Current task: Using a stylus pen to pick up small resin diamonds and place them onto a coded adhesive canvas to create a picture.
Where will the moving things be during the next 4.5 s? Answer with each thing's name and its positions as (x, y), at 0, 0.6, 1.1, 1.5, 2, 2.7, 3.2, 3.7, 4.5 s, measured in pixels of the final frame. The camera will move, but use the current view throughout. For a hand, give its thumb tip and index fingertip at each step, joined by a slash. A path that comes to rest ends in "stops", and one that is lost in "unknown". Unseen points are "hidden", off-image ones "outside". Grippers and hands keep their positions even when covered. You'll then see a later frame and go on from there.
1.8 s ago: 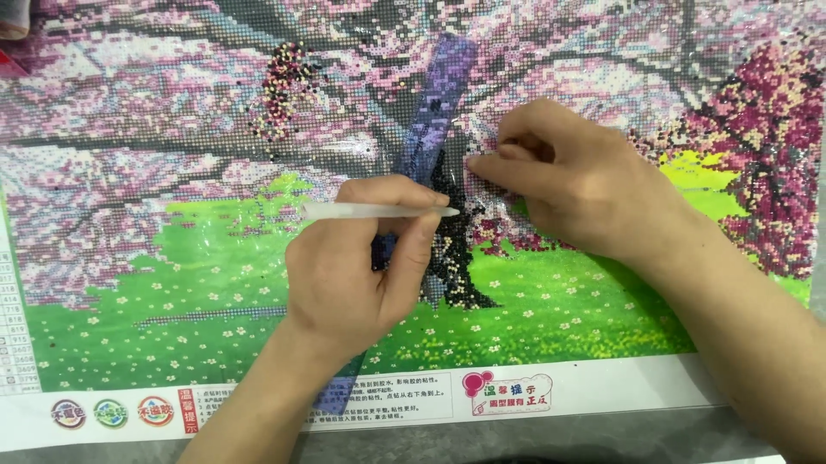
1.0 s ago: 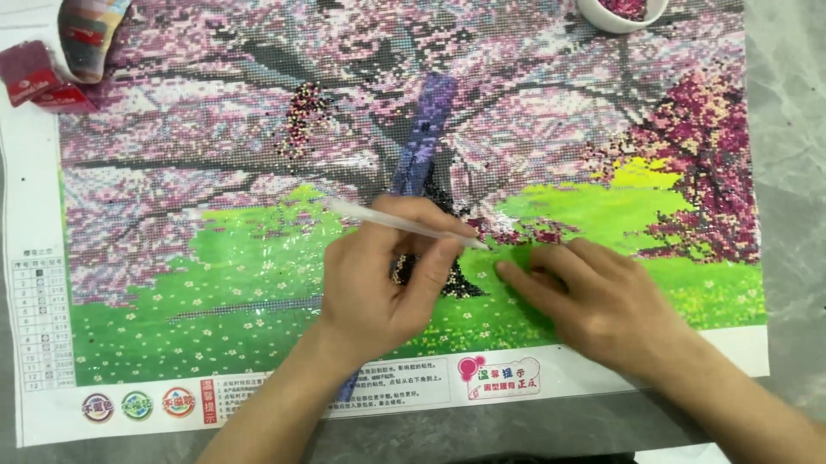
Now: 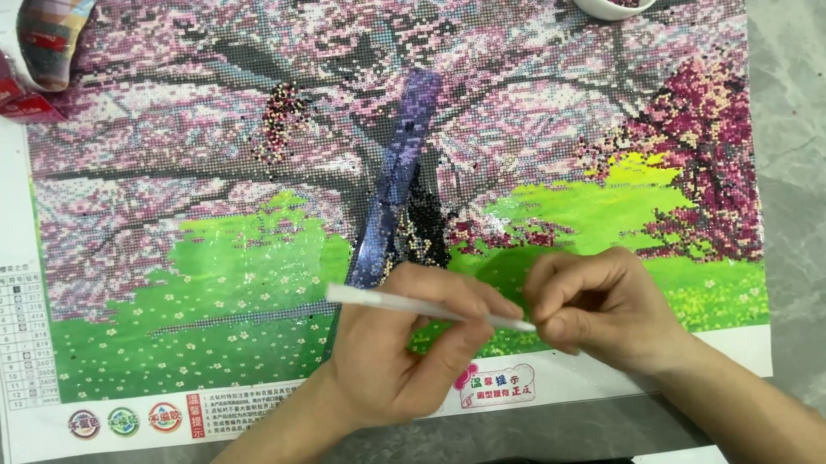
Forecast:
white translucent stylus pen: (430, 309) (454, 354) (452, 351) (461, 334) (485, 306) (500, 318) (423, 271) (223, 178) (236, 182)
translucent blue ruler: (378, 237) (378, 237) (378, 237) (378, 237) (378, 237) (378, 237) (378, 237) (378, 237) (337, 193)
left hand: (484, 325)/(483, 304) (503, 375)/(507, 362) (502, 372)/(506, 369) (503, 360)/(498, 340) (509, 333)/(511, 314) (519, 346)/(520, 321) (455, 306)/(452, 281) (288, 196)/(280, 178) (300, 198)/(291, 186)
right hand: (545, 329)/(535, 322) (574, 377)/(565, 366) (571, 379)/(560, 368) (571, 380)/(560, 369) (566, 393)/(554, 376) (573, 401)/(555, 376) (570, 365)/(551, 335) (490, 327)/(477, 313) (367, 263)/(357, 271)

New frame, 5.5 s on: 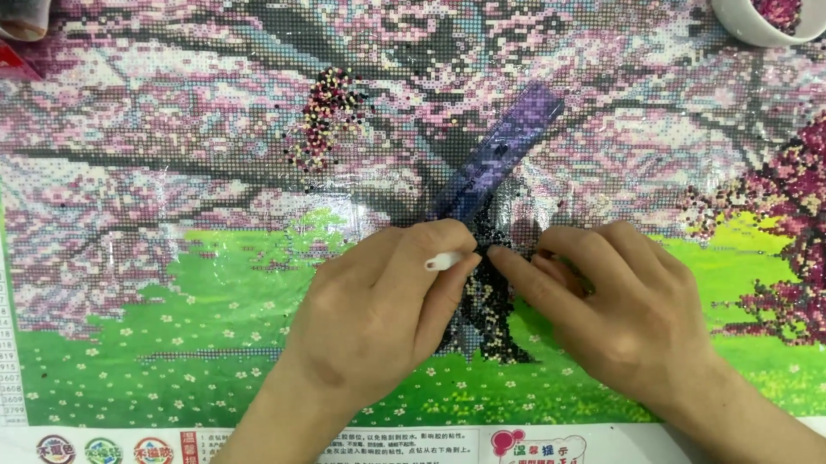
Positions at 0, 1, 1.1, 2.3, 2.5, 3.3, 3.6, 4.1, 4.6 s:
white translucent stylus pen: (448, 259) (429, 242) (428, 240) (434, 243) (430, 243) (425, 297) (421, 301) (513, 282) (497, 269)
left hand: (470, 264)/(464, 241) (456, 249)/(451, 236) (460, 250)/(452, 234) (459, 252)/(455, 239) (458, 256)/(453, 242) (499, 328)/(507, 305) (500, 336)/(506, 311) (510, 327)/(498, 311) (507, 329)/(498, 308)
right hand: (544, 256)/(497, 247) (531, 247)/(484, 250) (526, 248)/(480, 251) (526, 245)/(476, 254) (524, 250)/(476, 254) (546, 307)/(546, 229) (554, 322)/(554, 275) (569, 359)/(553, 346) (573, 361)/(554, 341)

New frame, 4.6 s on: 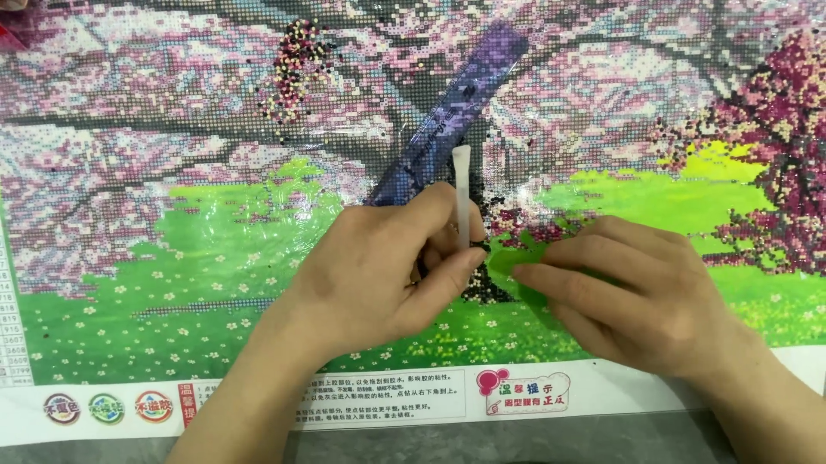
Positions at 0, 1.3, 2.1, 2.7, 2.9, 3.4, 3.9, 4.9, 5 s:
white translucent stylus pen: (462, 201) (476, 216) (474, 218) (482, 230) (481, 229) (458, 325) outside outside outside
left hand: (474, 258)/(465, 240) (481, 269)/(469, 252) (480, 277)/(470, 254) (483, 282)/(468, 267) (484, 285)/(469, 270) (495, 340)/(495, 317) outside outside outside
right hand: (542, 288)/(523, 272) (535, 303)/(514, 284) (535, 303)/(515, 284) (531, 302)/(513, 285) (525, 317)/(510, 292) (496, 349)/(517, 350) (530, 427)/(506, 365) (554, 439)/(525, 378) (554, 436)/(527, 374)

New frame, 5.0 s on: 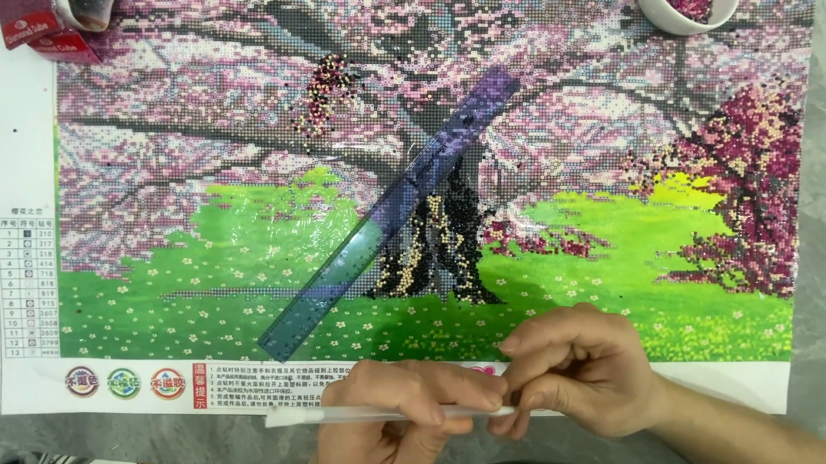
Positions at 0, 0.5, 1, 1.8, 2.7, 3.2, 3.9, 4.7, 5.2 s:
white translucent stylus pen: (387, 414) (390, 412) (393, 410) (402, 358) (398, 364) (415, 354) (379, 308) (396, 307) (382, 303)
left hand: (448, 422)/(443, 418) (443, 419)/(449, 423) (451, 409)/(434, 411) (449, 376)/(417, 359) (430, 336)/(442, 331) (439, 333)/(450, 324) (426, 328)/(407, 311) (427, 286)/(438, 280) (424, 270)/(428, 274)
right hand: (526, 400)/(505, 346) (529, 394)/(503, 345) (528, 392)/(506, 338) (533, 394)/(504, 336) (505, 339)/(491, 324) (495, 333)/(482, 309) (512, 314)/(498, 305) (509, 302)/(487, 282) (511, 296)/(489, 272)

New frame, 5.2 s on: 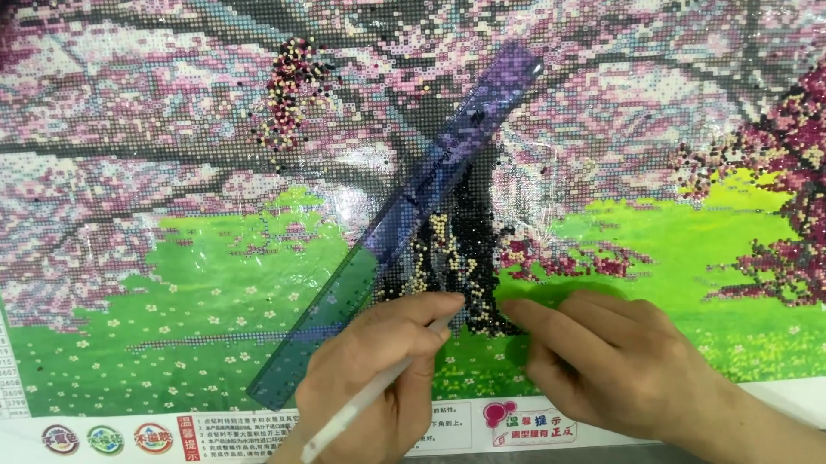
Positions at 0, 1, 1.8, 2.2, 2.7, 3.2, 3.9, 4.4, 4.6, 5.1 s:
white translucent stylus pen: (382, 383) (311, 304) (302, 272) (379, 215) (385, 216) (357, 202) (333, 214) (352, 219) (353, 221) (295, 349)
left hand: (432, 331)/(436, 342) (393, 284)/(358, 274) (386, 259)/(365, 248) (419, 219)/(423, 195) (419, 218)/(424, 194) (402, 208)/(412, 194) (387, 214)/(392, 200) (396, 228)/(401, 214) (393, 228)/(398, 213) (351, 334)/(353, 321)

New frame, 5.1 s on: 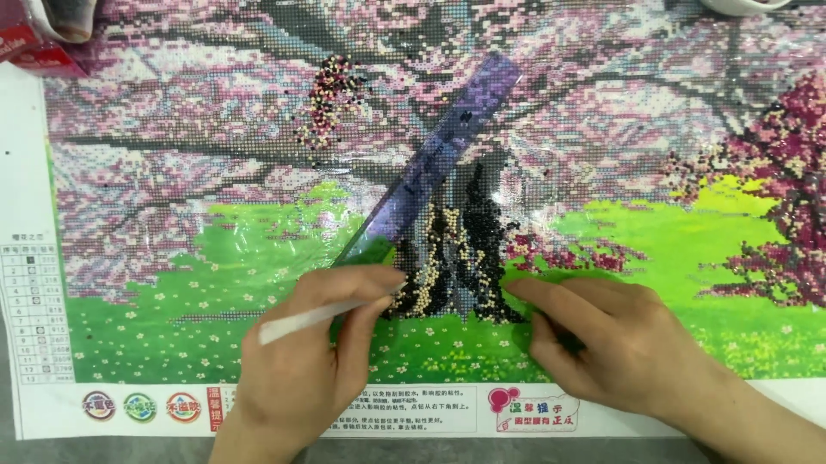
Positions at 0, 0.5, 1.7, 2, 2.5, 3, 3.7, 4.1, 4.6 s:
white translucent stylus pen: (328, 311) (352, 333) (334, 312) (328, 312) (282, 294) (283, 294) (350, 314) (354, 313) (358, 316)
translucent blue ruler: (391, 219) (391, 219) (391, 219) (391, 219) (355, 176) (349, 185) stops
left hand: (375, 302)/(378, 290) (390, 310)/(397, 304) (387, 298)/(375, 287) (383, 295)/(368, 287) (350, 275)/(324, 268) (350, 275)/(325, 267) (396, 299)/(394, 293) stops

